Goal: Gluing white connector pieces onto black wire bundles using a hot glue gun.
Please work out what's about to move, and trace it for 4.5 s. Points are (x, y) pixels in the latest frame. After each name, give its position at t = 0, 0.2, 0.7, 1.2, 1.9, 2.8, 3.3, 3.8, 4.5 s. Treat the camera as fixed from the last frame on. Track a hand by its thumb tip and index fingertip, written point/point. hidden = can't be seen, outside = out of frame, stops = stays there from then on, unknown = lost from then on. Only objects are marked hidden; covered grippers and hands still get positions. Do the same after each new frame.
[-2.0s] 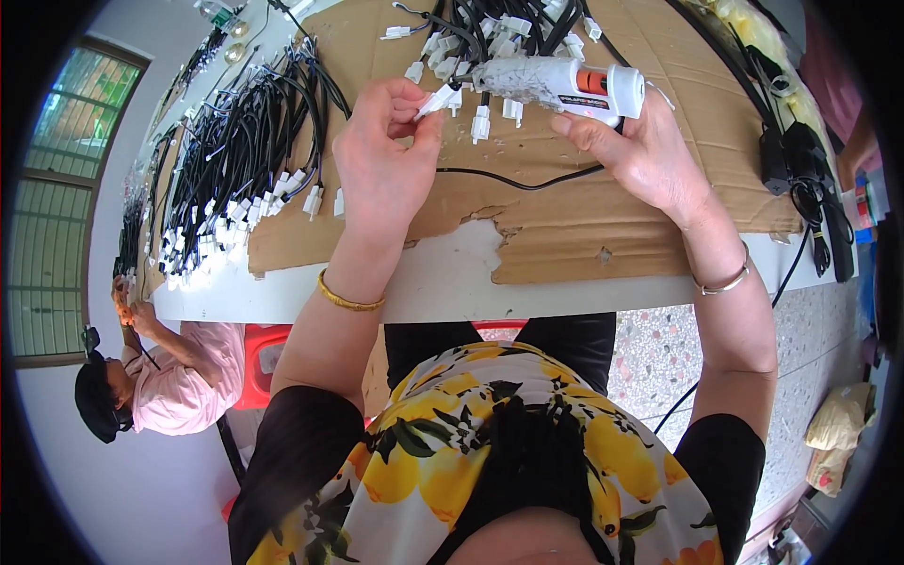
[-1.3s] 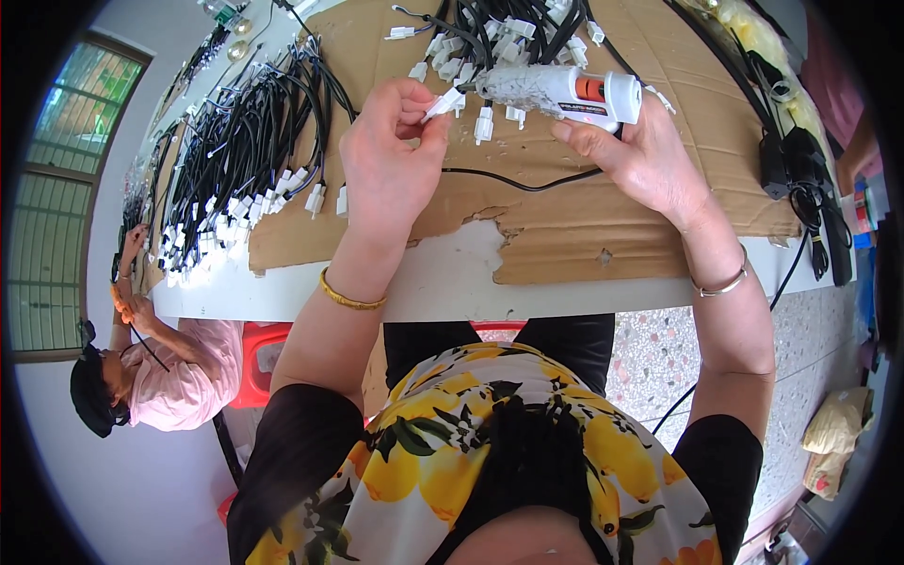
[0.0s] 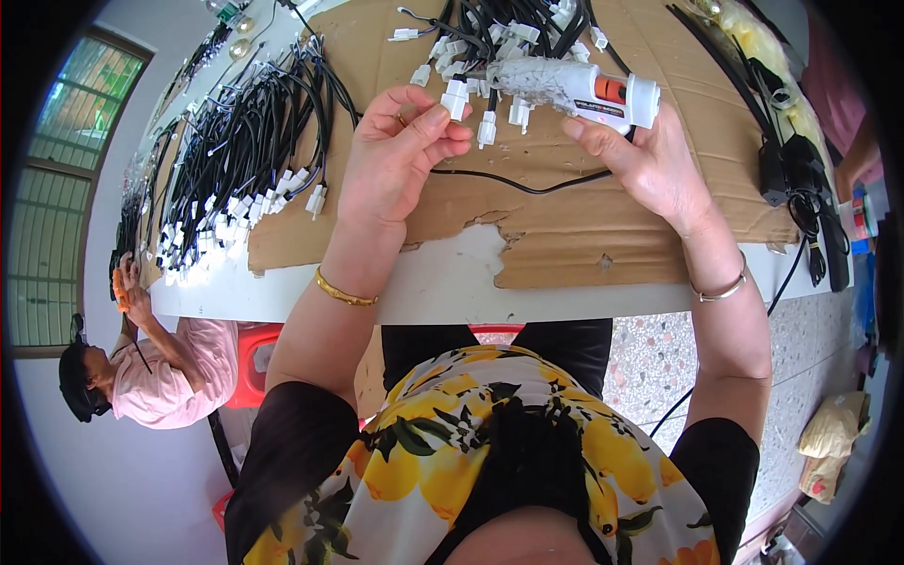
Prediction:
black wire with white connector: (480, 44) (478, 41) (477, 43) (472, 42) (477, 29) (482, 24) (481, 23) (482, 18) (488, 21)
left hand: (439, 110)/(433, 100) (437, 111)/(442, 100) (453, 118)/(462, 109) (460, 118)/(451, 113) (450, 117)/(451, 104) stops

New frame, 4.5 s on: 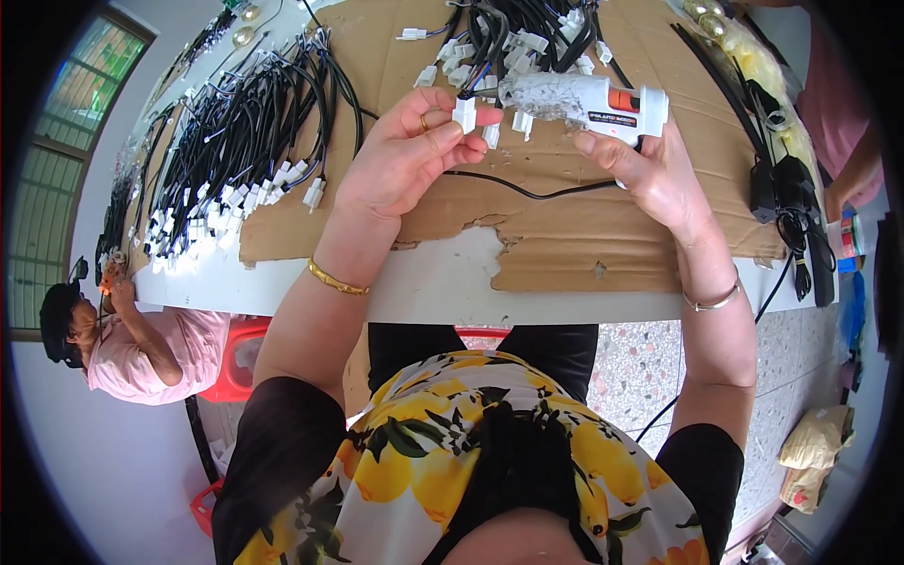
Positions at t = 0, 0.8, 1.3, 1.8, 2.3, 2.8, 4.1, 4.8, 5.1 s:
white hot glue gun: (593, 103) (595, 99) (606, 91) (669, 74) (670, 64) (668, 62) (611, 59) (600, 108) (593, 114)
black wire with white connector: (501, 28) (502, 30) (502, 27) (503, 46) (493, 39) (492, 42) (490, 51) (439, 41) (442, 43)
left hand: (454, 120)/(463, 105) (451, 120)/(462, 104) (450, 120)/(459, 103) (447, 111)/(424, 94) (434, 99)/(407, 90) (422, 93)/(399, 100) (455, 125)/(454, 107) (458, 126)/(436, 85) (459, 127)/(441, 89)
right hand: (581, 147)/(579, 112) (585, 143)/(584, 111) (596, 135)/(592, 114) (642, 91)/(630, 103) (644, 80)/(634, 84) (640, 80)/(629, 91) (606, 93)/(595, 90) (595, 142)/(587, 120) (582, 157)/(579, 136)

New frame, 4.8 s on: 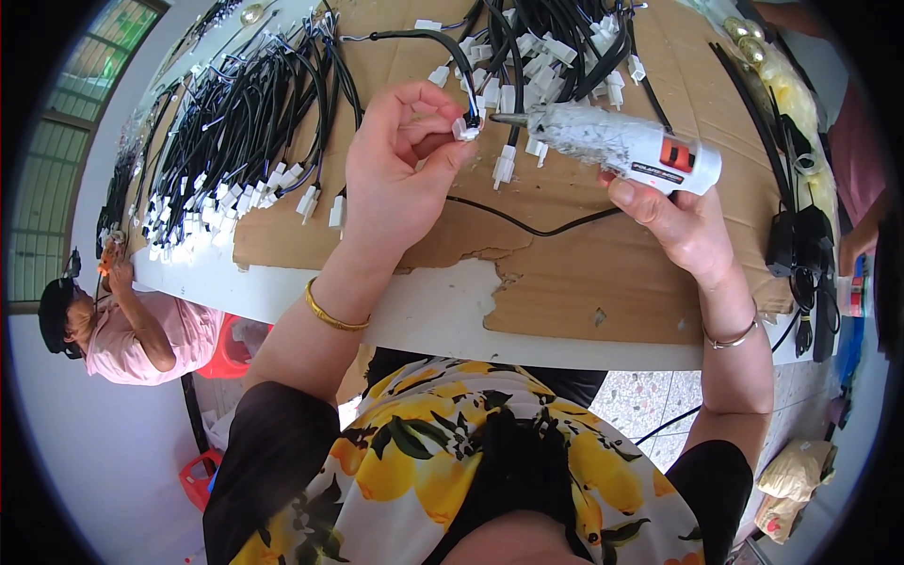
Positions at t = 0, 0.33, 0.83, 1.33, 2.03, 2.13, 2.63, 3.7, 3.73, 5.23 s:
white hot glue gun: (629, 147) (619, 152) (611, 151) (608, 149) (609, 149) (609, 150) (608, 147) (604, 153) (604, 153) (619, 141)
black wire with white connector: (452, 45) (455, 48) (457, 48) (461, 54) (459, 54) (458, 55) (457, 52) (461, 58) (460, 58) (466, 65)
right hand: (618, 188)/(612, 155) (600, 201)/(600, 174) (593, 198)/(600, 171) (591, 197)/(597, 168) (592, 196)/(597, 166) (591, 196)/(598, 166) (594, 195)/(600, 169) (594, 201)/(596, 169) (594, 201)/(596, 169) (605, 187)/(613, 150)

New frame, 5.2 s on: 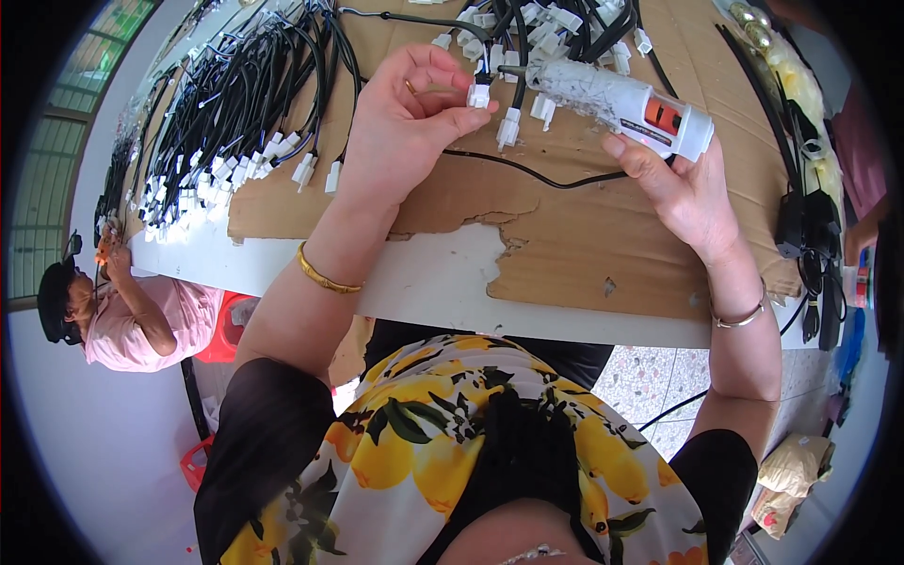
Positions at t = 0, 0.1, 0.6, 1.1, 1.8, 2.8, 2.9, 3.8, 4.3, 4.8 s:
white hot glue gun: (627, 106) (630, 105) (622, 104) (618, 103) (654, 113) (688, 75) (686, 69) (674, 74) (672, 75) (693, 59)
black wire with white connector: (469, 27) (470, 28) (483, 35) (484, 35) (458, 25) hidden hidden (297, 50) (297, 63) (293, 68)
left hand: (479, 110)/(460, 71) (479, 109)/(461, 71) (463, 96)/(461, 65) (449, 96)/(461, 63) (428, 72)/(417, 32) unknown
right hand: (613, 152)/(620, 116) (613, 150)/(618, 115) (613, 146)/(615, 108) (612, 147)/(616, 103) (631, 146)/(651, 115) (667, 104)/(661, 82) (660, 104)/(656, 81) (646, 112)/(646, 84) (646, 111)/(647, 87) (665, 89)/(660, 74)

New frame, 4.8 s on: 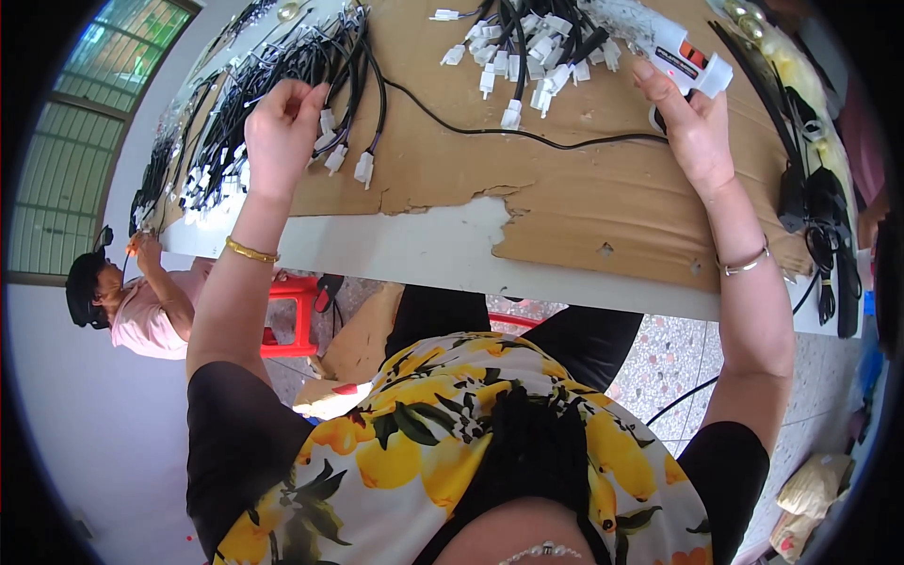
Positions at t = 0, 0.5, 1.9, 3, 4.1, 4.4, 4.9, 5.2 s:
white hot glue gun: (664, 42) (657, 36) (627, 86) (610, 90) (614, 85) stops
black wire with white connector: (523, 52) (517, 45) (506, 11) (511, 11) (516, 12) (519, 14) stops
left hand: (322, 90)/(310, 93) (525, 108)/(492, 103) (504, 93)/(499, 79) (498, 91)/(488, 80) stops
right hand: (642, 71)/(641, 61) (636, 58)/(633, 49) (611, 121)/(614, 103) (593, 128)/(602, 103) (600, 122)/(609, 101) stops

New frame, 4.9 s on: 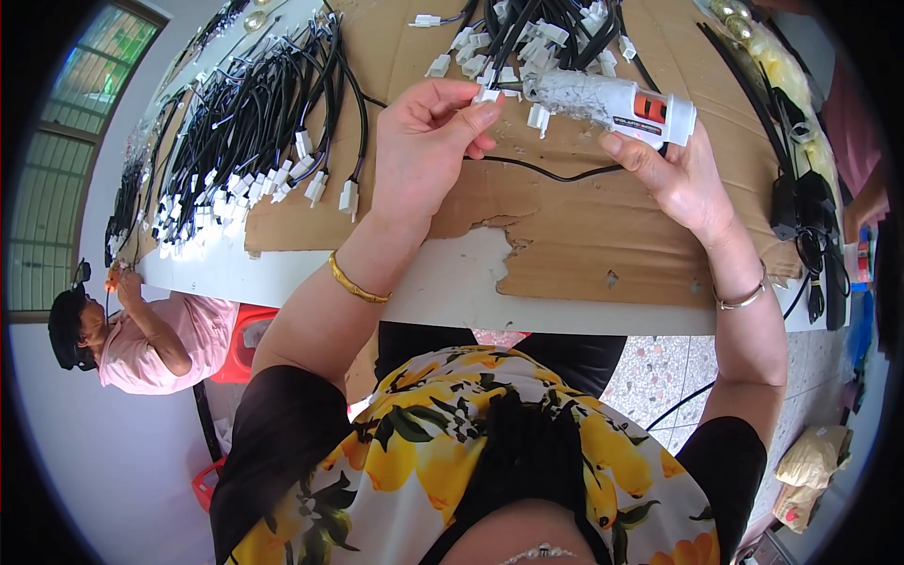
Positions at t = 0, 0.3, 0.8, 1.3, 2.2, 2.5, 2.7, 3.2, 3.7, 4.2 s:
black wire with white connector: (517, 25) (519, 25) (524, 27) (512, 22) (516, 24) (526, 24) (533, 25) (537, 24) (546, 26) (555, 32)
left hand: (489, 105)/(482, 95) (489, 105)/(482, 95) (493, 108)/(482, 99) (475, 99)/(471, 94) (479, 106)/(473, 90) (485, 108)/(474, 92) (486, 112)/(471, 93) (482, 111)/(466, 92) stops

